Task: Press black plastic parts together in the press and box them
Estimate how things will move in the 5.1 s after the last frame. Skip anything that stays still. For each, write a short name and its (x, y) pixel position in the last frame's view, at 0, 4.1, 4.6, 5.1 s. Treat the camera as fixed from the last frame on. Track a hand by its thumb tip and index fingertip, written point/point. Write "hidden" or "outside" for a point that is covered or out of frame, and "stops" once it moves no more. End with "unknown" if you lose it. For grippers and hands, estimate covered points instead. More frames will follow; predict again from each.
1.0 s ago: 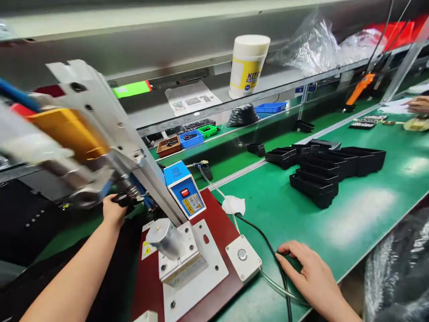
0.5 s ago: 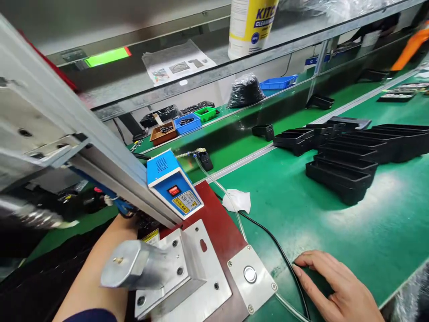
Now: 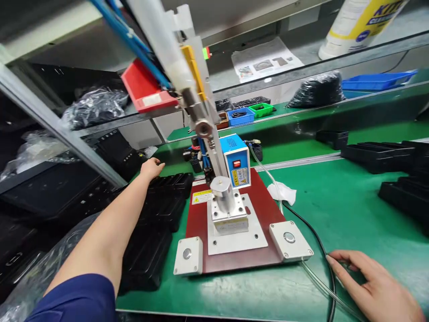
left hand: (166, 163)/(162, 163) outside unknown

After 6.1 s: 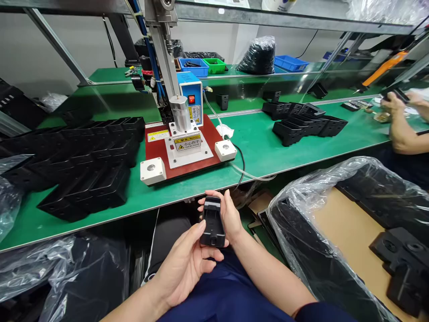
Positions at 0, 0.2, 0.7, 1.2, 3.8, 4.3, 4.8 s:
black plastic cover with raised end: (212, 222) (213, 224) (205, 221) (175, 119) (179, 101) (179, 101) (192, 102)
small black plastic ring: hidden hidden hidden hidden outside (118, 104) hidden
left hand: (206, 223)/(217, 227) (208, 226)/(216, 227) (196, 221)/(212, 223) (171, 132)/(164, 108) outside (120, 125)/(123, 117) (185, 105)/(188, 97)
right hand: (227, 188)/(208, 193) (226, 188)/(208, 191) (227, 180)/(207, 185) (192, 120)/(193, 93) (248, 140)/(248, 147) (253, 146)/(252, 150) (253, 146)/(251, 150)

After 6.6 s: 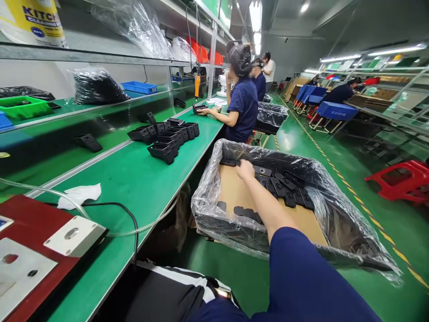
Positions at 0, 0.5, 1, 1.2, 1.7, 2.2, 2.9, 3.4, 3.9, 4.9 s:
black plastic tray-shaped shell: (231, 162) (236, 182) (200, 180) (156, 222) outside outside outside outside hidden hidden
right hand: (234, 168)/(237, 165) (236, 186)/(239, 185) (202, 188)/(205, 180) (164, 234)/(162, 219) unknown

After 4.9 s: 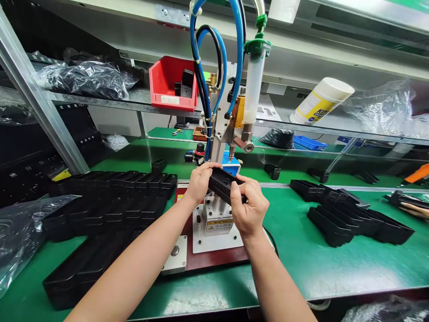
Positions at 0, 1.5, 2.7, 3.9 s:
black plastic cover with raised end: (225, 191) (223, 192) (222, 289) outside
black plastic tray-shaped shell: (225, 184) (224, 185) (235, 298) outside
left hand: (210, 170)/(221, 168) (216, 168)/(223, 172) outside/(231, 260) outside
right hand: (236, 185)/(235, 199) (241, 185)/(231, 176) (242, 303)/(237, 264) outside

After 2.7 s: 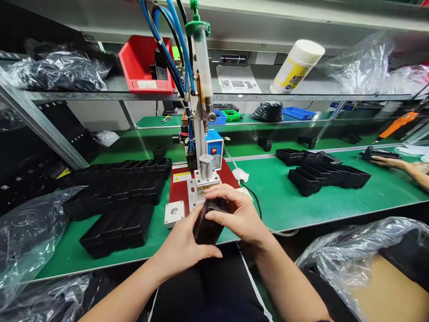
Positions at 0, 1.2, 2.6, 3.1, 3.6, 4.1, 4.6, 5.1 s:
black plastic cover with raised end: (208, 224) (268, 244) hidden hidden hidden hidden hidden hidden
black plastic tray-shaped shell: (210, 219) (269, 240) hidden hidden hidden hidden hidden hidden
black plastic cover with raised end: hidden hidden hidden outside outside (194, 297) (191, 319) (203, 278)
left hand: (221, 249)/(213, 204) (274, 255)/(265, 238) outside outside outside (168, 314)/(167, 277) (168, 295)/(172, 269) (180, 296)/(180, 264)
right hand: (208, 213)/(207, 197) (268, 259)/(280, 238) unknown

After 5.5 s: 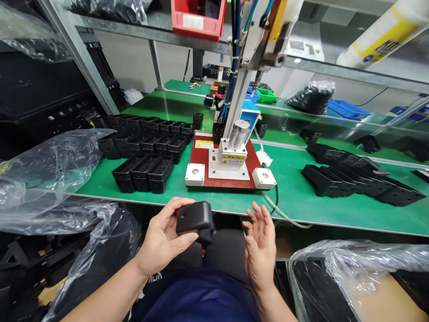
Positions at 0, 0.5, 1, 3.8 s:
black plastic cover with raised end: (196, 220) (224, 207) (240, 129) (241, 132)
left hand: (201, 232)/(197, 204) (232, 219)/(235, 186) (242, 107)/(240, 109) (123, 175)/(122, 173)
right hand: (246, 237)/(257, 207) (239, 219)/(240, 189) (262, 121)/(266, 110) (291, 185)/(287, 189)

